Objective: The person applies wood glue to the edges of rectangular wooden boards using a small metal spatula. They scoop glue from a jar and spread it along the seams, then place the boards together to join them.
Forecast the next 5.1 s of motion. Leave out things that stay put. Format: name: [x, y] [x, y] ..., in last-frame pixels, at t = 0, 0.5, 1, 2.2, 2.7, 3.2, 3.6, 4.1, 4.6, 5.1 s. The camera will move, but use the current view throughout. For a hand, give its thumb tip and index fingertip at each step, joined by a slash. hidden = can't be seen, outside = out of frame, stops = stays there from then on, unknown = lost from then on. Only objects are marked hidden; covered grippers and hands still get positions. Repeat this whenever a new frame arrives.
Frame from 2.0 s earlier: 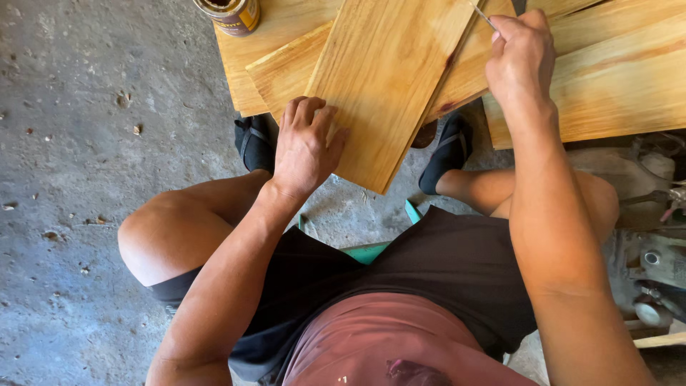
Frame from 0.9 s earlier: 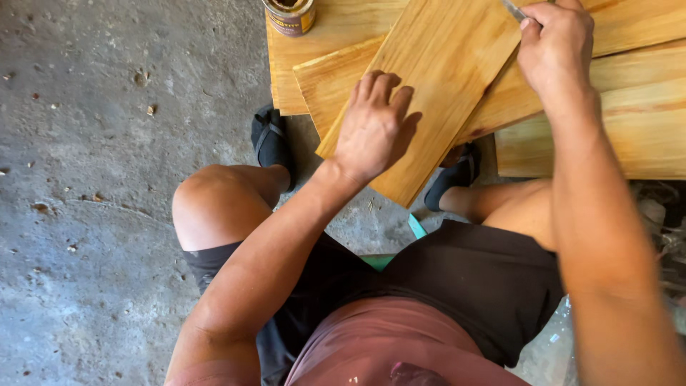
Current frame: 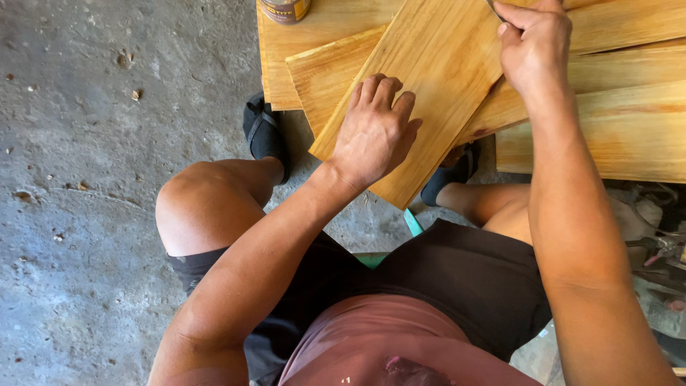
small metal spatula: [496, 10] [482, 9] [476, 30] [481, 26] [464, 35] [448, 43] [436, 50] [559, 83] [614, 118] [601, 120]
narrow wooden board with patches: [429, 91] [429, 92] [428, 91] [432, 93] [433, 91] [441, 85] [449, 85] [430, 98] [395, 61] [392, 96]
left hand: [416, 126]/[409, 102] [416, 129]/[409, 104] [415, 130]/[407, 105] [411, 133]/[405, 108] [407, 133]/[400, 108] [396, 133]/[388, 110] [390, 126]/[380, 103] [393, 194]/[403, 138] [369, 106]/[367, 86] [319, 156]/[328, 142]
right hand: [510, 29]/[501, 6] [505, 23]/[495, 9] [496, 44]/[489, 29] [505, 33]/[498, 17] unknown

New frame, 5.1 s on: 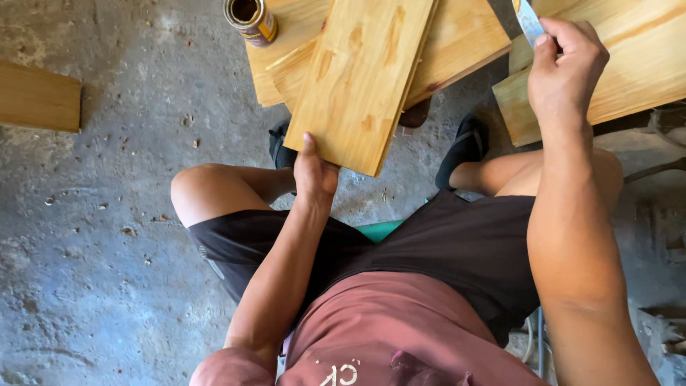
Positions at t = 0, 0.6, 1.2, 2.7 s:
small metal spatula: [530, 24] [476, 57] [469, 61] [470, 83]
left hand: [308, 135]/[319, 127] [380, 166]/[370, 178] [387, 168]/[374, 165] [329, 86]/[315, 80]
right hand: [547, 44]/[542, 27] [497, 70]/[490, 59] [490, 71]/[483, 63] [481, 97]/[472, 85]

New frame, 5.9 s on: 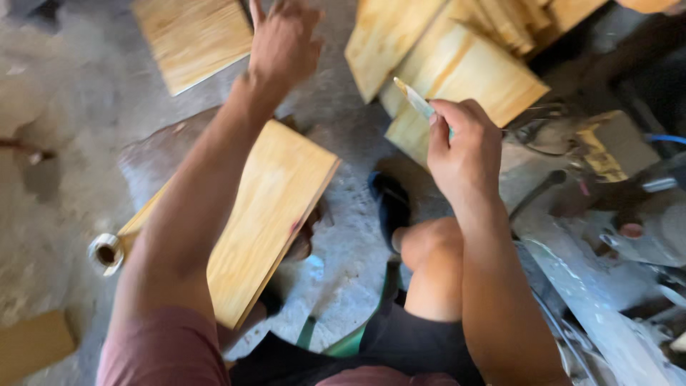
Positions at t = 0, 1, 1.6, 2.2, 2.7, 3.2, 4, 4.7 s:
small metal spatula: [419, 104] [294, 161] [259, 189] [197, 298] [211, 297] [201, 255] [256, 220] [302, 191]
right hand: [435, 117]/[432, 106] [316, 168]/[309, 160] [280, 197]/[266, 192] [213, 290]/[195, 296] [221, 285]/[206, 293] [220, 253]/[207, 256] [328, 119]/[325, 109] [317, 196]/[307, 191]

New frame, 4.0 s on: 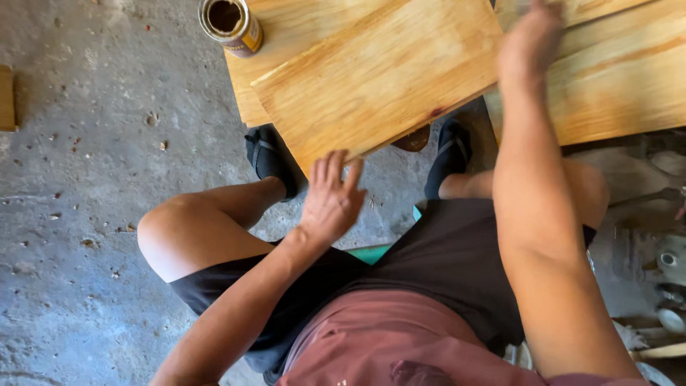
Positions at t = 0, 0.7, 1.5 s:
small metal spatula: [420, 76] [473, 74] [359, 26]
open can of wood glue: [232, 25] [232, 25] [244, 31]
left hand: [367, 192]/[361, 158] [331, 160]/[328, 126] [277, 57]/[211, 6]
right hand: [523, 19]/[527, 6] [486, 87]/[481, 77] [403, 44]/[378, 25]

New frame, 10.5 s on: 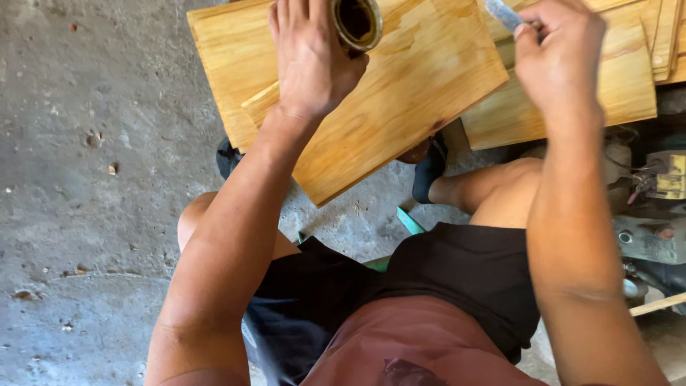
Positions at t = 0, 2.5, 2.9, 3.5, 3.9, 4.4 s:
small metal spatula: [504, 14] [401, 51] [460, 56] [548, 63] [484, 90] hidden
open can of wood glue: [355, 24] hidden [274, 23] [311, 47] stops
right hand: [523, 32]/[517, 27] [436, 60]/[425, 44] [528, 45]/[525, 54] [559, 80]/[551, 71] [495, 100]/[491, 88] [486, 106]/[481, 94]

